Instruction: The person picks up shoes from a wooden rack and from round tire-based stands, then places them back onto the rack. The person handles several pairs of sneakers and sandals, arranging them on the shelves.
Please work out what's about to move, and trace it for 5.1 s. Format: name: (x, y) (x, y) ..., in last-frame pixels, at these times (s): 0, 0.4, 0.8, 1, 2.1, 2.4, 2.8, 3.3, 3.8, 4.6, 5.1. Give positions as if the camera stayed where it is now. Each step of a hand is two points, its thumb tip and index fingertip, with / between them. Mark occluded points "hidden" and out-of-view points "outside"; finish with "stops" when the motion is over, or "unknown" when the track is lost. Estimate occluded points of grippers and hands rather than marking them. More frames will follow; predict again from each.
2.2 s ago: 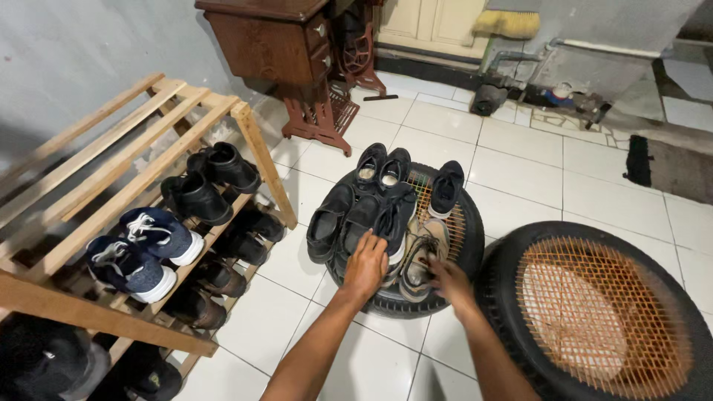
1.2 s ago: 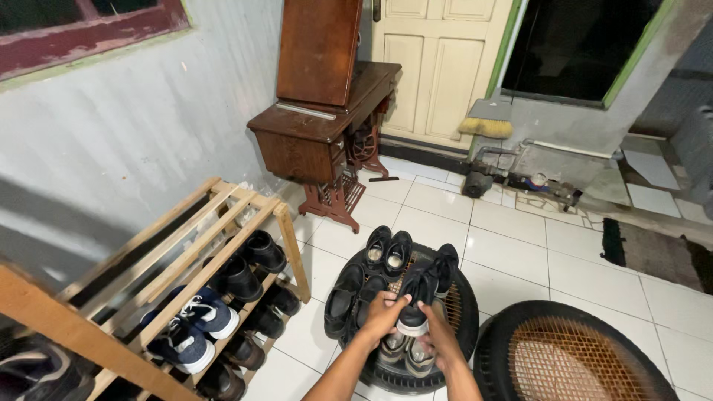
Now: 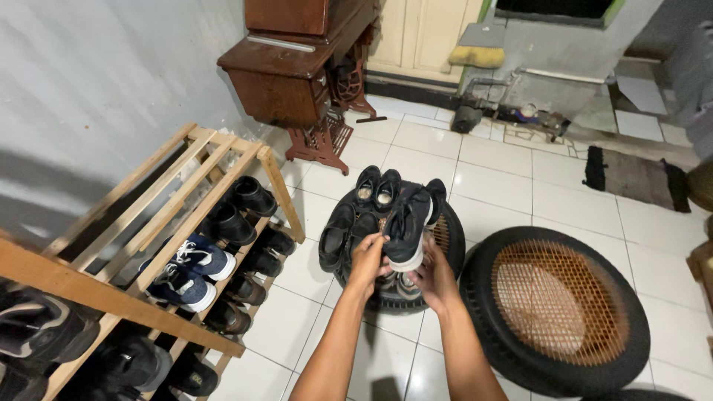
dark navy sneaker with white sole: (408, 227) (390, 230) (366, 220) (337, 213) (304, 215) (302, 218) (304, 222) (300, 223) (298, 222) (287, 228) (269, 225)
left hand: (384, 237)/(388, 236) (359, 239)/(369, 239) (368, 256)/(341, 231) (349, 255)/(311, 234) (307, 265)/(294, 249) (308, 267)/(300, 253) (303, 271)/(292, 256) (299, 273)/(288, 258) (294, 276)/(282, 261) (280, 281)/(283, 270) (286, 283)/(259, 272)
right hand: (433, 243)/(418, 238) (408, 238)/(384, 236) (384, 229)/(357, 226) (361, 224)/(334, 226) (326, 229)/(313, 225) (326, 234)/(316, 228) (318, 241)/(311, 232) (312, 244)/(305, 233) (316, 248)/(306, 234) (319, 242)/(298, 242) (302, 260)/(299, 257)

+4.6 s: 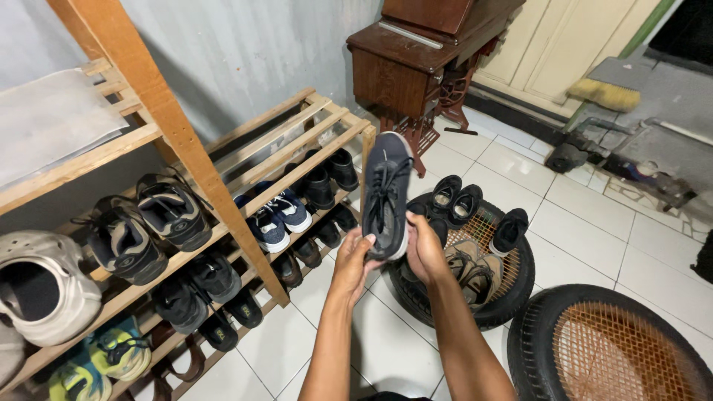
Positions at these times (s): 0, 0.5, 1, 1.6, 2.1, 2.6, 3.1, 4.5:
dark navy sneaker with white sole: (387, 195) (374, 186) (378, 211) (358, 209) (357, 210) (352, 215) (353, 217) (250, 164)
left hand: (372, 235)/(373, 229) (377, 238)/(355, 223) (351, 227)/(362, 211) (345, 227)/(344, 210) (343, 224)/(343, 210) (317, 220)/(326, 204) (311, 205)/(271, 191) (142, 125)/(107, 113)
right hand: (412, 215)/(390, 210) (392, 226)/(388, 223) (405, 238)/(404, 243) (411, 223)/(402, 217) (392, 252)/(395, 240) (390, 255)/(393, 244) (384, 257)/(387, 248) (259, 184)/(264, 172)

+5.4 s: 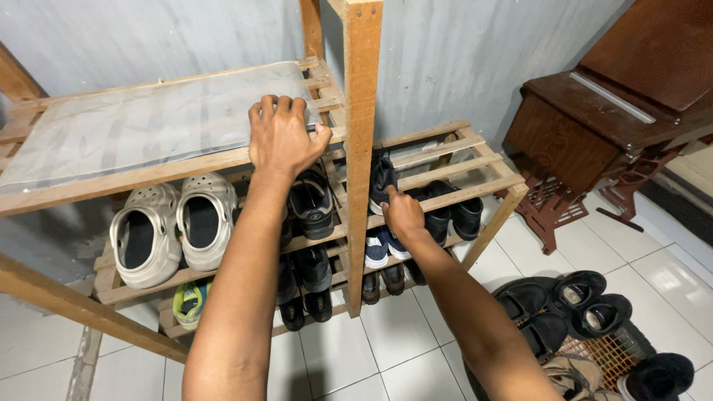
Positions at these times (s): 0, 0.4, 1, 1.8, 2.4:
left hand: (321, 127)/(299, 112) (319, 128)/(299, 113) (318, 127)/(296, 114) (316, 128)/(296, 117) (303, 122)/(287, 108)
right hand: (382, 205)/(390, 193) (383, 205)/(389, 195) (382, 207)/(389, 187) (388, 210)/(391, 186) (395, 223)/(401, 192)

